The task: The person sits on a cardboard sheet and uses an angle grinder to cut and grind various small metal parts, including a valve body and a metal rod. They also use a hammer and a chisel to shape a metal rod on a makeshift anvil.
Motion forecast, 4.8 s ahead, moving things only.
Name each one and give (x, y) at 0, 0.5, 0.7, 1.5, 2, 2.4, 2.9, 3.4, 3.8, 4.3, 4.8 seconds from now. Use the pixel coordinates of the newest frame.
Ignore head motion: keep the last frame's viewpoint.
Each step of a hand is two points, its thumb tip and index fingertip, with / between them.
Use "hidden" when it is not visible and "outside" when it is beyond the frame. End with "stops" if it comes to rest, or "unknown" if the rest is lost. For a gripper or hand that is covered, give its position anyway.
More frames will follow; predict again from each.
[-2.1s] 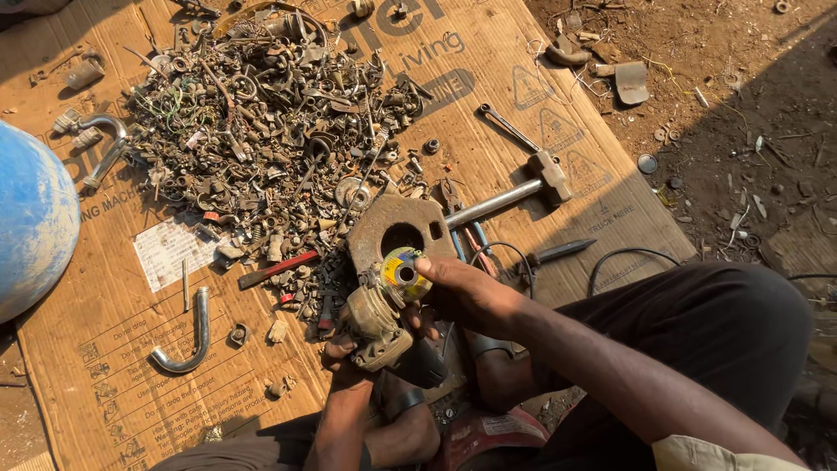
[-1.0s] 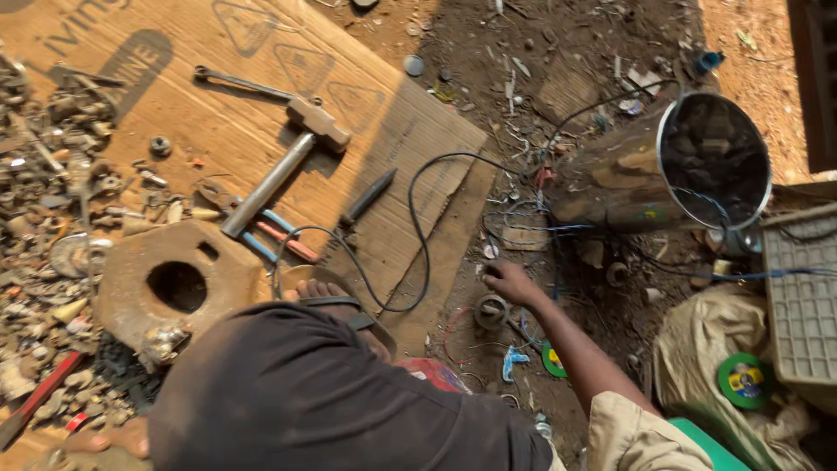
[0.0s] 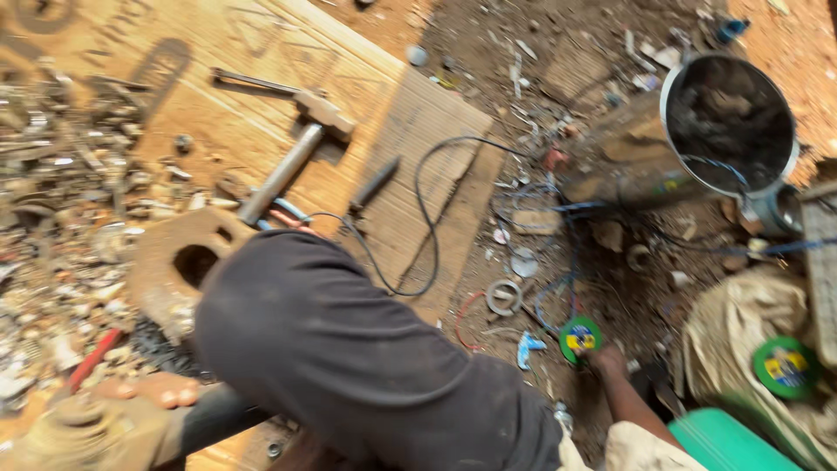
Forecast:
angle grinder: (150, 429) outside outside (242, 429) (291, 421) (296, 409) (300, 399) (224, 400) (193, 455) (234, 441) (216, 446)
green cutting disc: (581, 340) (538, 403) (475, 422) outside outside outside outside outside outside outside outside
round metal lock nut: hidden hidden hidden hidden hidden hidden hidden hidden hidden (53, 191) (39, 284)
left hand: (363, 297)/(398, 261) (157, 412)/(217, 329) outside/(132, 396) outside/(149, 398) (179, 440)/(201, 362) (191, 419)/(210, 348) (193, 404)/(207, 339) (121, 465)/(96, 415) (121, 468)/(97, 394) (173, 431)/(137, 363) (166, 446)/(133, 366)
right hand: (561, 347)/(591, 351) (551, 267)/(570, 264) (528, 205)/(542, 199) (150, 439)/(63, 452) outside outside (325, 417)/(300, 350) (276, 420)/(286, 335) (209, 329)/(184, 301) (48, 173)/(21, 166) (55, 279)/(16, 256)

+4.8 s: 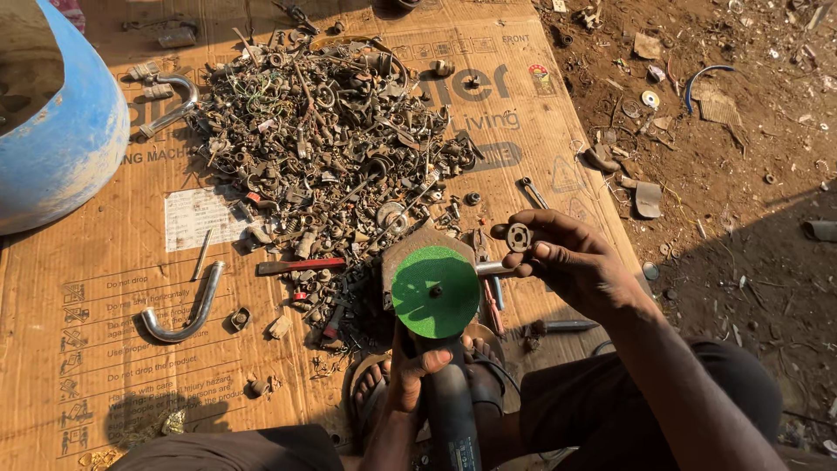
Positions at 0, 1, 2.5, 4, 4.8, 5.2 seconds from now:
angle grinder: (446, 390) (457, 392) (458, 388) (457, 387) (456, 388) (446, 373)
green cutting disc: (435, 292) (450, 285) (456, 283) (460, 283) (456, 282) (408, 274)
round metal lock nut: (519, 237) (480, 270) (460, 280) (464, 283) (457, 282) (409, 274)
left hand: (440, 361)/(435, 299) (457, 349)/(445, 297) (463, 347)/(446, 290) (464, 345)/(443, 289) (461, 348)/(438, 290) (434, 336)/(406, 281)
right hand: (542, 244)/(521, 218) (488, 275)/(468, 257) (468, 302)/(451, 271) (487, 288)/(476, 263) (515, 268)/(502, 266) (448, 404)/(448, 325)

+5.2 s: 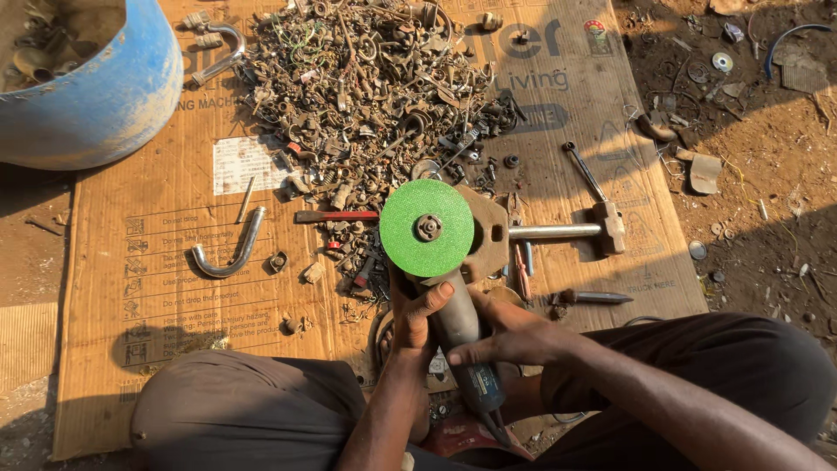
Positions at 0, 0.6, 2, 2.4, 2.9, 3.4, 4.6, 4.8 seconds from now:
angle grinder: (456, 327) (450, 338) (472, 348) (431, 338) (528, 334) (601, 262) (537, 285) (525, 292)
green cutting disc: (426, 228) (421, 235) (486, 253) (360, 253) (534, 246) (687, 160) (521, 199) (480, 229)
round metal lock nut: (428, 228) (423, 234) hidden (357, 256) (520, 261) (690, 161) (518, 199) (477, 231)
chrome valve body: (422, 246) (422, 246) (422, 246) (422, 246) (421, 254) (404, 249) (407, 252) (412, 251)
left hand: (448, 288)/(424, 233) (435, 281)/(426, 252) (488, 297)/(464, 264) (417, 299)/(418, 261) (429, 269)/(425, 242) (558, 361)/(542, 290) (408, 262)/(402, 239) (416, 262)/(407, 236)
right hand: (457, 356)/(462, 284) (455, 363)/(467, 330) (464, 284)/(482, 207) (458, 340)/(443, 302) (522, 350)/(499, 288) (599, 258)/(589, 233) (526, 277)/(518, 277) (508, 293)/(511, 277)

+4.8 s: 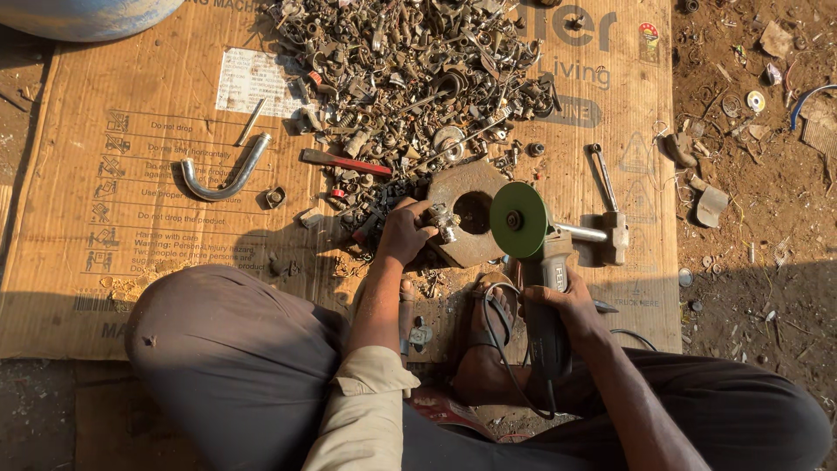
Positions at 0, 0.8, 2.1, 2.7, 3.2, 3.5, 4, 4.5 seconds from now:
angle grinder: (547, 294) (522, 276) (520, 260) stops
green cutting disc: (518, 218) (477, 229) (476, 210) stops
round metal lock nut: (514, 220) (473, 231) (472, 210) stops
chrome valve body: (442, 222) (436, 216) (443, 197) stops
left hand: (432, 232)/(430, 203) (419, 222)/(439, 200) (428, 208)/(441, 187) (430, 210)/(442, 187) (433, 211)/(443, 189) (435, 210)/(445, 190) (432, 213)/(444, 190) (433, 199)/(446, 190)
right hand: (532, 293)/(532, 274) (503, 287)/(511, 267) (497, 266)/(509, 250) (501, 265)/(514, 250) stops

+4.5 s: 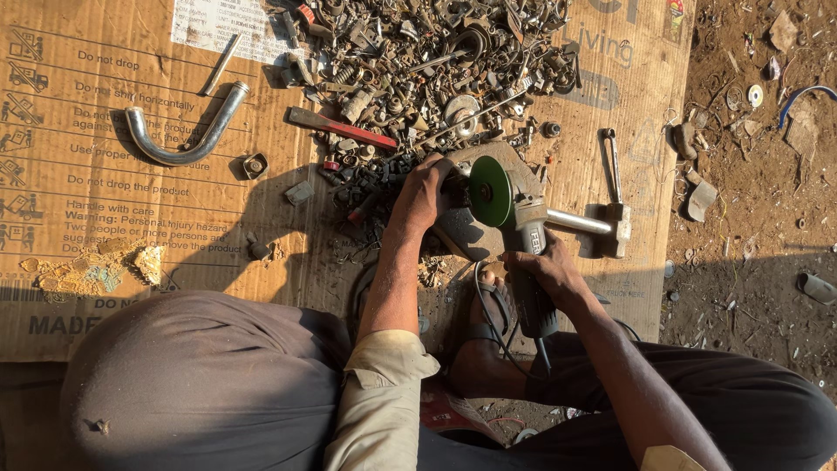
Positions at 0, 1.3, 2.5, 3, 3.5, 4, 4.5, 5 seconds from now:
left hand: (432, 171)/(447, 162) (431, 177)/(447, 160) (428, 180)/(443, 162) (429, 175)/(442, 159) (443, 187)/(440, 166) (439, 185)/(436, 166) (426, 179)/(437, 159) (424, 178)/(435, 159)
right hand: (510, 259)/(521, 241) (509, 257)/(518, 241) (510, 257)/(511, 252) (507, 258)/(514, 253) (516, 258)/(517, 244) (504, 257)/(511, 237) stops

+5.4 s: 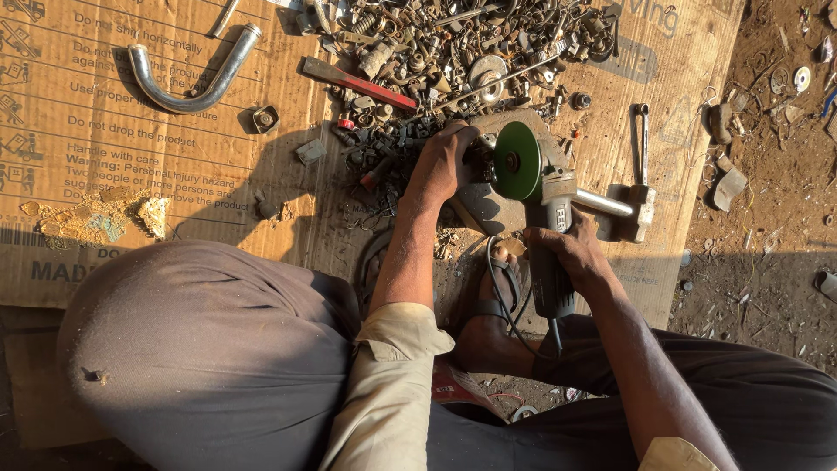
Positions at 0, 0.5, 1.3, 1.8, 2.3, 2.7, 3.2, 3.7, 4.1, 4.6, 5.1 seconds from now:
angle grinder: (551, 233) (549, 229) (612, 234) (608, 246) (599, 249) (597, 247) (594, 247) (589, 244) (590, 249) (585, 248) (583, 246)
green cutting disc: (515, 161) (515, 157) (676, 125) (682, 127) (663, 128) (660, 130) (657, 130) (647, 129) (640, 133) (632, 133) (626, 133)
round metal lock nut: (511, 162) (511, 158) (672, 122) (677, 124) (659, 126) (656, 126) (652, 125) (641, 126) (636, 129) (626, 130) (621, 130)
chrome valve body: (480, 156) (480, 154) (544, 152) (644, 459) (621, 445) (617, 443) (605, 446) (605, 439) (601, 441) (563, 410) (446, 326)
left hand: (454, 151)/(475, 128) (452, 149)/(472, 127) (518, 166)/(527, 108) outside/(602, 419) outside/(583, 417) outside/(584, 420) outside/(571, 423) outside/(568, 417) outside/(563, 414) (554, 459)/(518, 373) (424, 337)/(405, 278)
right hand: (531, 236)/(535, 223) (530, 231)/(533, 223) (626, 224)/(581, 220) (623, 233)/(584, 225) (616, 232)/(582, 222) (611, 233)/(579, 223) (609, 232)/(578, 221) (605, 232)/(574, 214) (600, 238)/(574, 216) (595, 238)/(567, 217) (592, 238)/(568, 216)

